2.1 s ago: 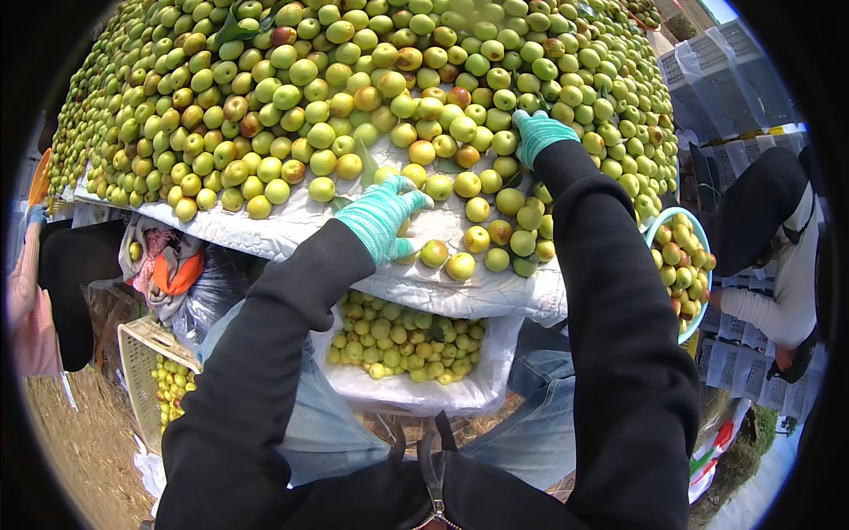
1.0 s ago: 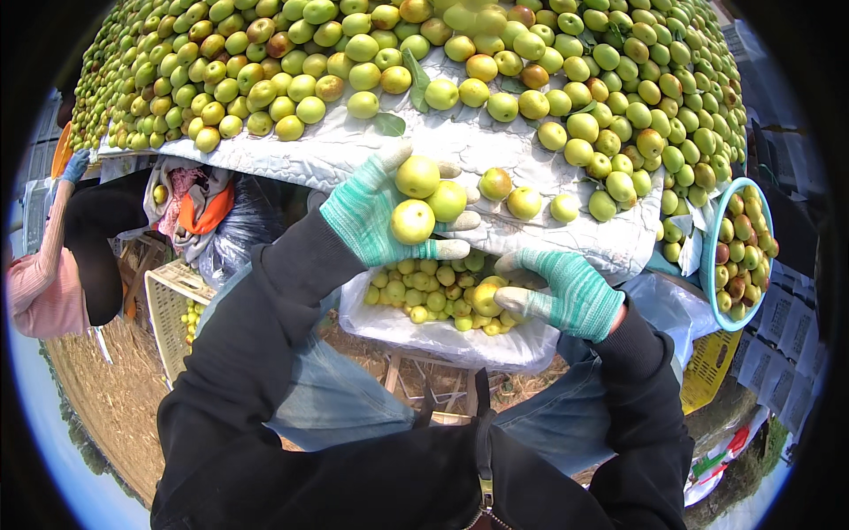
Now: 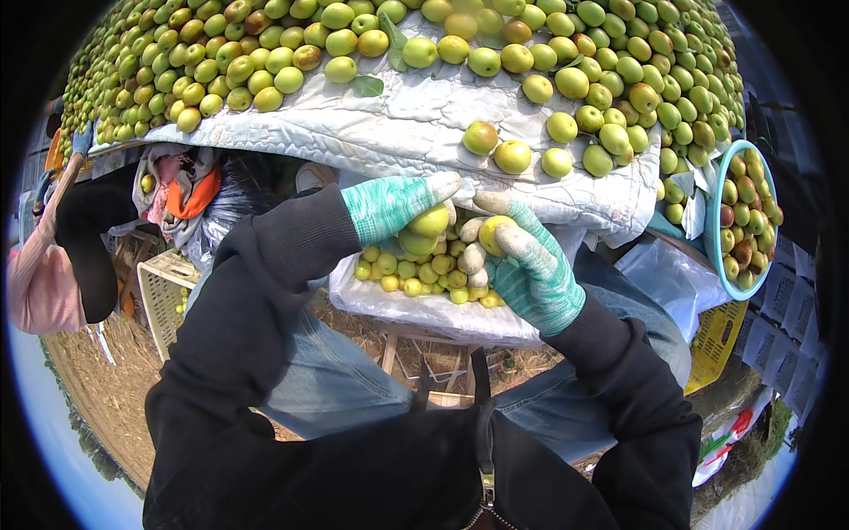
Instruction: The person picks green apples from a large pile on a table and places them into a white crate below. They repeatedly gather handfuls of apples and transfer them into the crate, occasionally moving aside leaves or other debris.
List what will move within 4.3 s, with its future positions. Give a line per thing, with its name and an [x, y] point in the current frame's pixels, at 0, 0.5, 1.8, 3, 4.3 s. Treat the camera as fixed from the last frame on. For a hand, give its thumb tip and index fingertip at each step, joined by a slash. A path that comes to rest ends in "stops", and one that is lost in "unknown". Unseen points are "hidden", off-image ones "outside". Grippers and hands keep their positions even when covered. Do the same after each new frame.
yellow apple: [496, 236] [732, 305] hidden hidden hidden
red-blushed green apple: [480, 138] [512, 143] hidden hidden hidden
small handful of apples: hidden hidden [613, 156] [620, 209] hidden
left hand: [449, 186]/[450, 205] [497, 168]/[520, 152] [471, 268]/[470, 237] [450, 259]/[472, 224] [422, 24]/outside
right hand: [515, 224]/[481, 204] [740, 312]/[733, 291] [592, 173]/[605, 157] [589, 245]/[592, 192] [710, 349]/[722, 337]

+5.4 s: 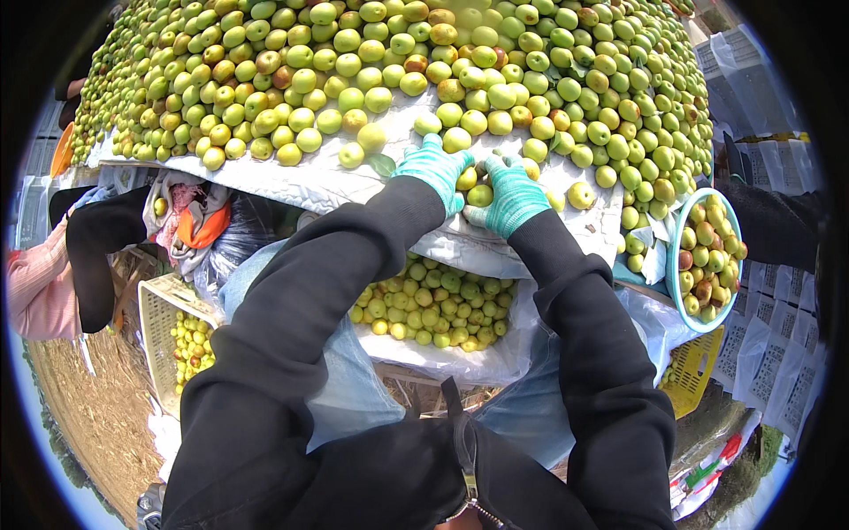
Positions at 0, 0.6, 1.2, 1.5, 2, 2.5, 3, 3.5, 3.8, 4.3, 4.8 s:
handful of yellow-green apples: [464, 178] [449, 251] hidden hidden hidden hidden hidden hidden hidden hidden hidden
red-spotted yellow apple: [482, 195] [494, 275] hidden hidden hidden hidden hidden hidden hidden hidden hidden
yellow-green apple: hidden hidden [471, 149] [462, 190] hidden hidden hidden hidden hidden hidden hidden
handful of yellowish apples: hidden hidden hidden hidden hidden [414, 228] [407, 276] [432, 290] [443, 299] hidden hidden
red and yellow apple: hidden hidden hidden hidden hidden hidden [474, 285] [469, 300] [475, 305] hidden hidden
handful of green apples: hidden hidden hidden hidden hidden hidden hidden hidden hidden [395, 136] [422, 178]
left hand: [460, 201]/[460, 160] [455, 253]/[472, 232] [471, 164]/[465, 132] [469, 203]/[454, 164] [452, 144]/[459, 111] [434, 212]/[452, 211] [419, 231]/[440, 264] [426, 241]/[457, 270] [433, 279]/[450, 290] [394, 157]/[393, 119] [424, 196]/[415, 146]
right hand: [468, 215]/[483, 169] [486, 299]/[479, 256] [518, 220]/[515, 193] [504, 229]/[502, 204] [493, 162]/[476, 133] [483, 294]/[468, 253] [463, 318]/[459, 264] [435, 331]/[436, 256] [443, 335]/[439, 270] [447, 191]/[448, 187] [356, 125]/[344, 101]

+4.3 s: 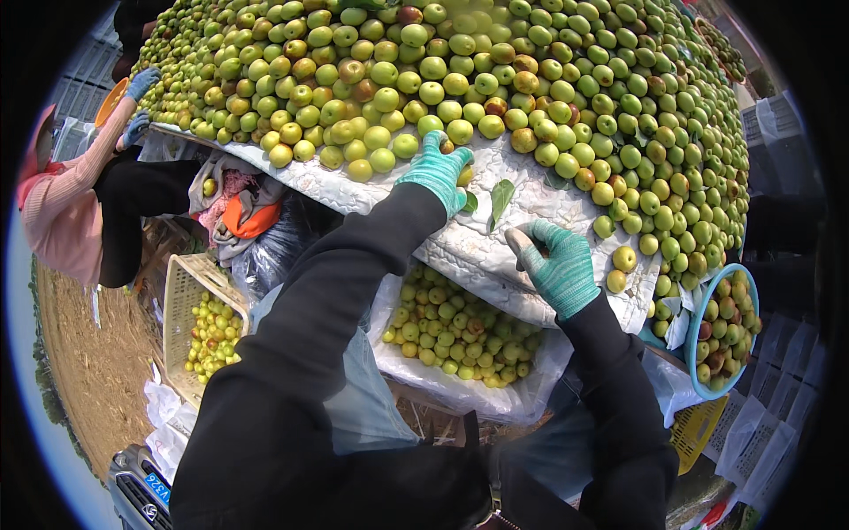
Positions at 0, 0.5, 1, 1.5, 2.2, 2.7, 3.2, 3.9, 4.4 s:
handful of green apples: [463, 172] [483, 218] [401, 165] [453, 181] [429, 165] [440, 184] [489, 298] [442, 274] hidden
small handful of green apples: hidden hidden [465, 162] [525, 166] [454, 154] [491, 183] [527, 335] hidden hidden
red-brown and green apple: hidden hidden hidden hidden hidden hidden [519, 189] [519, 189] [538, 245]
left hand: [459, 192]/[464, 155] [482, 236]/[480, 185] [406, 168]/[390, 128] [459, 186]/[458, 147] [433, 176]/[430, 150] [462, 185]/[466, 148] [490, 334]/[507, 287] [411, 303]/[420, 249] [256, 243]/[250, 210]
right hand: [508, 238]/[508, 233] [427, 153]/[418, 126] [465, 194]/[458, 167] [514, 189]/[504, 163] [465, 183]/[450, 144] [479, 209]/[479, 172] [525, 362]/[522, 313] [547, 266]/[546, 248] [525, 249]/[529, 233]

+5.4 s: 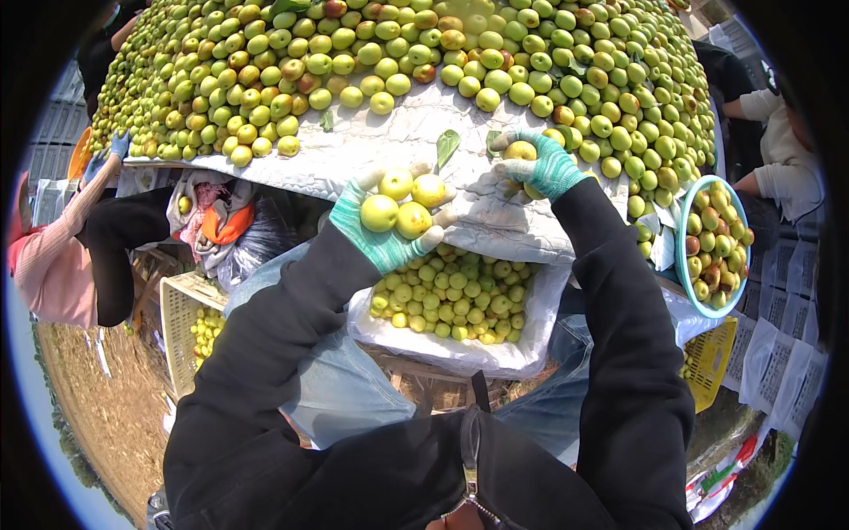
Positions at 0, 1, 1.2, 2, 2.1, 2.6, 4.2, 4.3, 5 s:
rounded green leaf: [436, 194] [436, 194] [436, 194] [420, 180] [339, 201] hidden hidden hidden hidden
handful of yellow-green apples: [403, 203] [433, 276] hidden hidden hidden hidden hidden hidden hidden
handful of yellow and red apples: hidden hidden hidden hidden hidden [543, 158] [450, 245] [453, 246] hidden
left hand: [378, 166]/[427, 164] [436, 278]/[439, 254] [484, 326]/[489, 298] [408, 222]/[419, 201] [334, 247]/[339, 227] [541, 171]/[546, 148] [435, 207]/[467, 215] [438, 211]/[468, 216] [497, 106]/[495, 76]
right hand: [500, 172]/[493, 153] [521, 293]/[533, 286] [522, 298]/[529, 277] [566, 206]/[572, 176] [574, 194]/[579, 176] [582, 188]/[568, 180] [501, 279]/[489, 234] [496, 279]/[486, 234] [548, 162]/[559, 141]

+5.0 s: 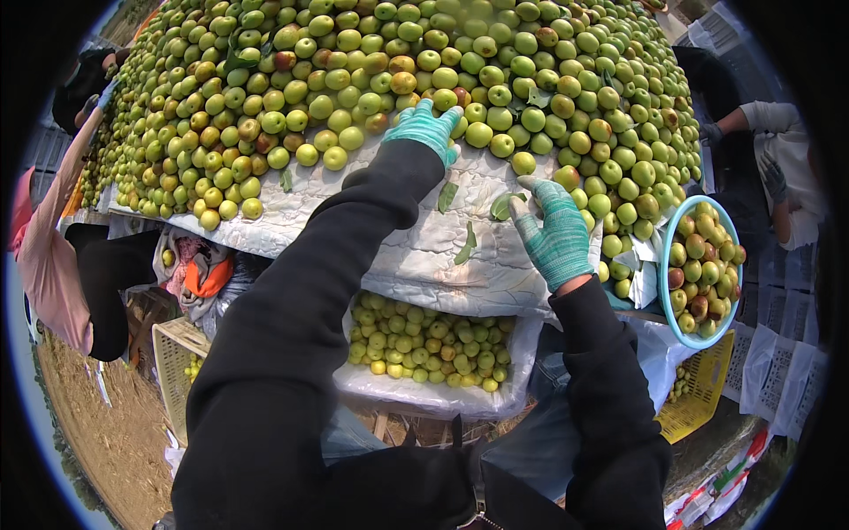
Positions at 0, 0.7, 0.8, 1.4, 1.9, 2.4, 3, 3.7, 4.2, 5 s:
small handful of apples: hidden hidden hidden hidden hidden [330, 215] [321, 190] [328, 190] [332, 190] hidden
left hand: [455, 150]/[453, 116] [475, 132]/[470, 92] [472, 165]/[480, 118] [403, 126]/[401, 99] [382, 220]/[379, 170] [318, 211]/[322, 198] [316, 212]/[313, 194] [310, 191]/[311, 171] [328, 210]/[328, 175] [380, 333]/[382, 317]
right hand: [509, 210]/[522, 183] [506, 173]/[501, 166] [523, 175]/[517, 170] [559, 106]/[555, 82] [473, 135]/[475, 126] [439, 154]/[436, 146] [347, 176]/[341, 167] [325, 205]/[328, 182] [379, 286]/[373, 267] [478, 344]/[486, 333]

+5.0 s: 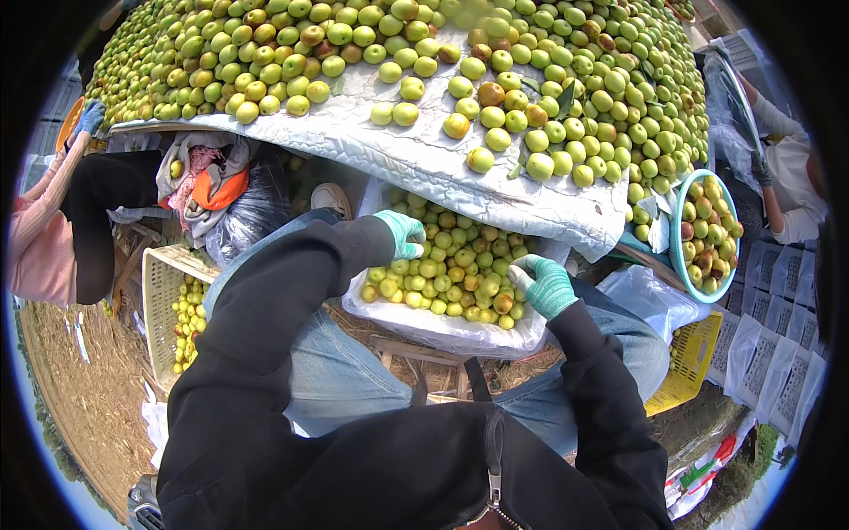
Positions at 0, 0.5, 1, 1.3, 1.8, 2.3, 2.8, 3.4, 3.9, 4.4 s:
large handful of mixed apples: hidden hidden hidden [415, 128] [410, 92] [414, 114] [470, 198] hidden hidden hidden
left hand: [411, 252]/[411, 237] [461, 150]/[463, 123] [402, 104]/[395, 89] [414, 139]/[409, 114] [405, 78]/[394, 62] [412, 88]/[415, 83] [454, 171]/[474, 168] [408, 263]/[412, 245] [532, 179]/[536, 147] [552, 139]/[566, 119]
right hand: [509, 271]/[515, 261] [480, 171]/[480, 160] [504, 111]/[512, 92] [490, 109]/[490, 89] [418, 69]/[430, 44] [424, 126]/[418, 72] [474, 219]/[487, 149] [532, 277]/[541, 261] [540, 190]/[547, 164] [617, 147]/[628, 150]

